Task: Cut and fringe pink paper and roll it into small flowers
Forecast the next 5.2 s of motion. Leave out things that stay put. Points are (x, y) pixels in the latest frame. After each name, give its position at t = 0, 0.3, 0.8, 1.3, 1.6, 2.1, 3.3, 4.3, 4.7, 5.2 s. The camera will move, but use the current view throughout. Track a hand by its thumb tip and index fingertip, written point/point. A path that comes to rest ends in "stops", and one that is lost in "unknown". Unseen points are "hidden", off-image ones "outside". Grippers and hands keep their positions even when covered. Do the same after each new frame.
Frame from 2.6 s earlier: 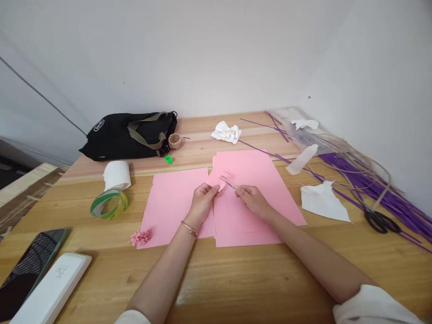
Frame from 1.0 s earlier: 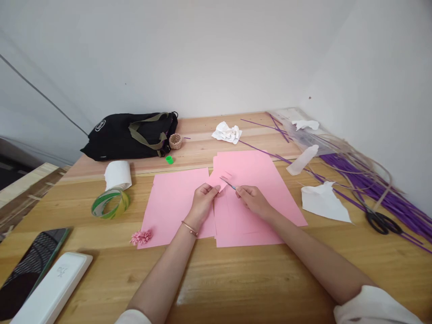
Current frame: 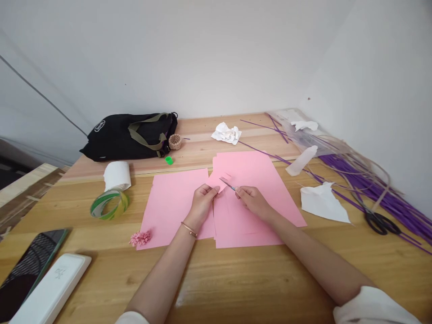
small pink paper piece: (217, 181) (217, 181) (215, 182) (214, 179) (210, 177) (206, 178) (209, 176) (216, 180) stops
left hand: (221, 188)/(218, 187) (220, 187)/(218, 188) (220, 186)/(217, 188) (221, 185)/(214, 190) (216, 184)/(211, 188) (212, 186)/(206, 190) (216, 183)/(210, 186) (223, 185)/(219, 186) stops

